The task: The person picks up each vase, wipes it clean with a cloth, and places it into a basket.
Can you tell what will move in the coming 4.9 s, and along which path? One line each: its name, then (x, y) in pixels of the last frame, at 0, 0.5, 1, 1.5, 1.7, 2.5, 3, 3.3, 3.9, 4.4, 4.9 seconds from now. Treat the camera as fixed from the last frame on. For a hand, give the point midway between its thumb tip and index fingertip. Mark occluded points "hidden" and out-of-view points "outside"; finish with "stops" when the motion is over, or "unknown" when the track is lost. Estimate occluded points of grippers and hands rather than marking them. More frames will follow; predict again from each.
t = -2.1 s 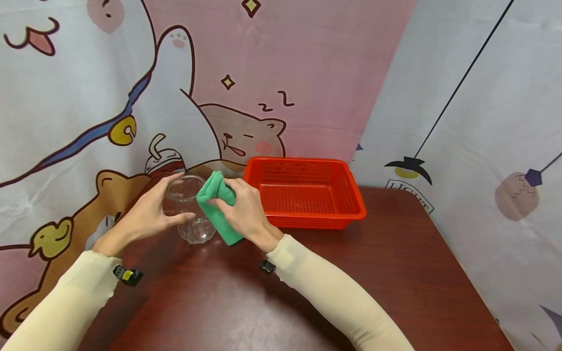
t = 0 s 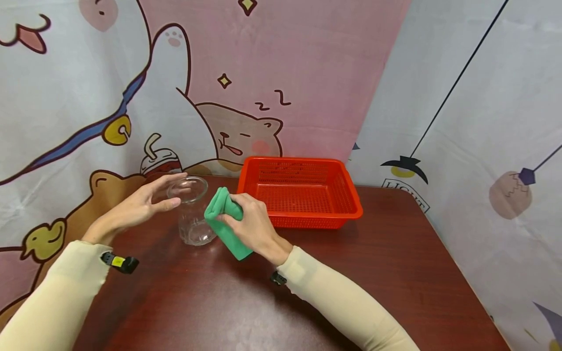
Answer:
green cloth: (226, 223) (218, 223) (209, 218) (209, 218) (208, 220) (215, 240) (220, 249) (220, 249) (220, 249) (220, 249) (217, 245)
left hand: (187, 189) (185, 194) (186, 198) (187, 198) (189, 199) (192, 205) (191, 207) (191, 207) (191, 207) (191, 207) (186, 200)
right hand: (227, 207) (219, 207) (211, 202) (209, 207) (210, 210) (216, 231) (220, 242) (222, 238) (222, 236) (220, 236) (218, 233)

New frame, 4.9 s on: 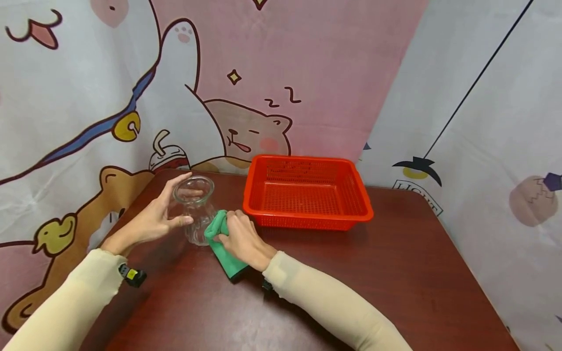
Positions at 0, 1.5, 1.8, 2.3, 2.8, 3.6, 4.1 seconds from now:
green cloth: (224, 245) (213, 218) (213, 218) (214, 218) (215, 219) (219, 232) (224, 242)
right hand: (225, 232) (214, 203) (213, 203) (214, 203) (215, 207) (219, 223) (225, 235)

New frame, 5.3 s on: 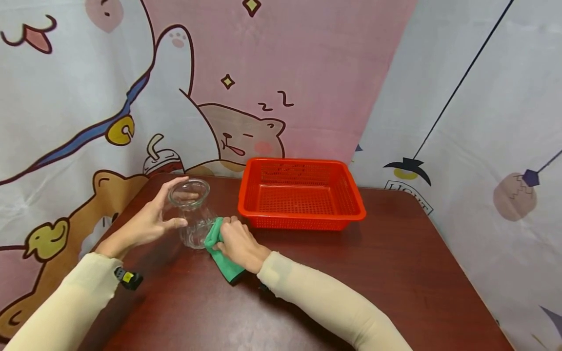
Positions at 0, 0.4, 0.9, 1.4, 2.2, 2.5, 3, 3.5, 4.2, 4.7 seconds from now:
green cloth: (223, 251) (221, 251) (220, 248) (216, 242) (209, 230) (209, 224) (208, 222) (209, 221) (209, 223) (211, 229)
right hand: (225, 239) (222, 238) (220, 238) (217, 231) (209, 215) (208, 208) (209, 205) (208, 207) (210, 211) (211, 219)

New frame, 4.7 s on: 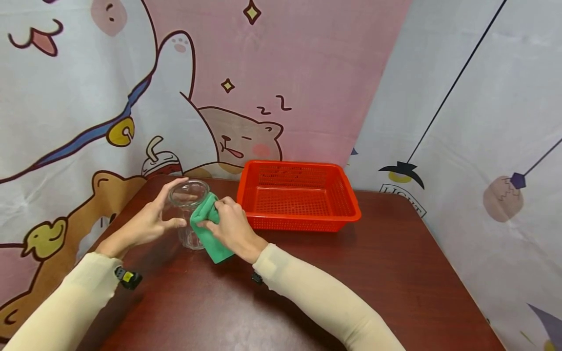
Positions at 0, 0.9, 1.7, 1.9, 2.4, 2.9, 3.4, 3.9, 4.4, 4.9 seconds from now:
green cloth: (210, 228) (217, 245) (219, 251) (220, 251) (219, 249) (215, 240) (209, 228) (208, 217) stops
right hand: (210, 218) (219, 239) (220, 241) (220, 239) (219, 239) (215, 228) (210, 213) (208, 200) stops

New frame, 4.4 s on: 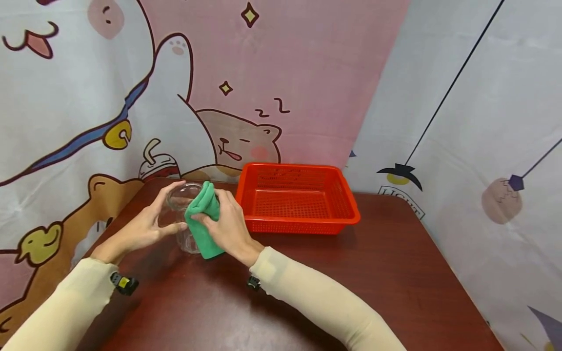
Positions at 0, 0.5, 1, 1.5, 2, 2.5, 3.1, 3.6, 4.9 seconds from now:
green cloth: (205, 220) (202, 220) (202, 224) (205, 231) (212, 241) (217, 252) (217, 254) (215, 253) (208, 225)
right hand: (205, 204) (204, 204) (203, 213) (206, 224) (214, 235) (220, 245) (219, 242) (218, 241) (207, 211)

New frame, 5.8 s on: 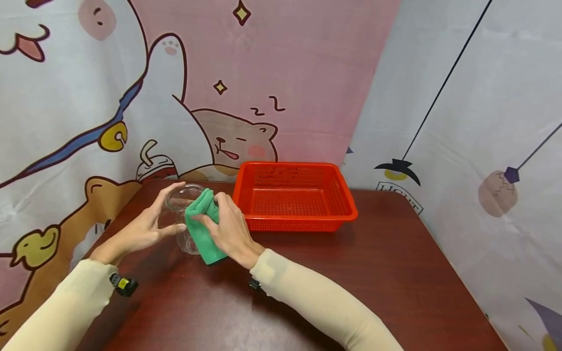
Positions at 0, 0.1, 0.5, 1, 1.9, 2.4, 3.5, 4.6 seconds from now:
green cloth: (205, 226) (205, 227) (205, 233) (209, 240) (217, 255) (218, 257) (220, 254) (224, 252)
right hand: (208, 212) (207, 214) (207, 222) (210, 230) (218, 243) (219, 246) (222, 246) (224, 242)

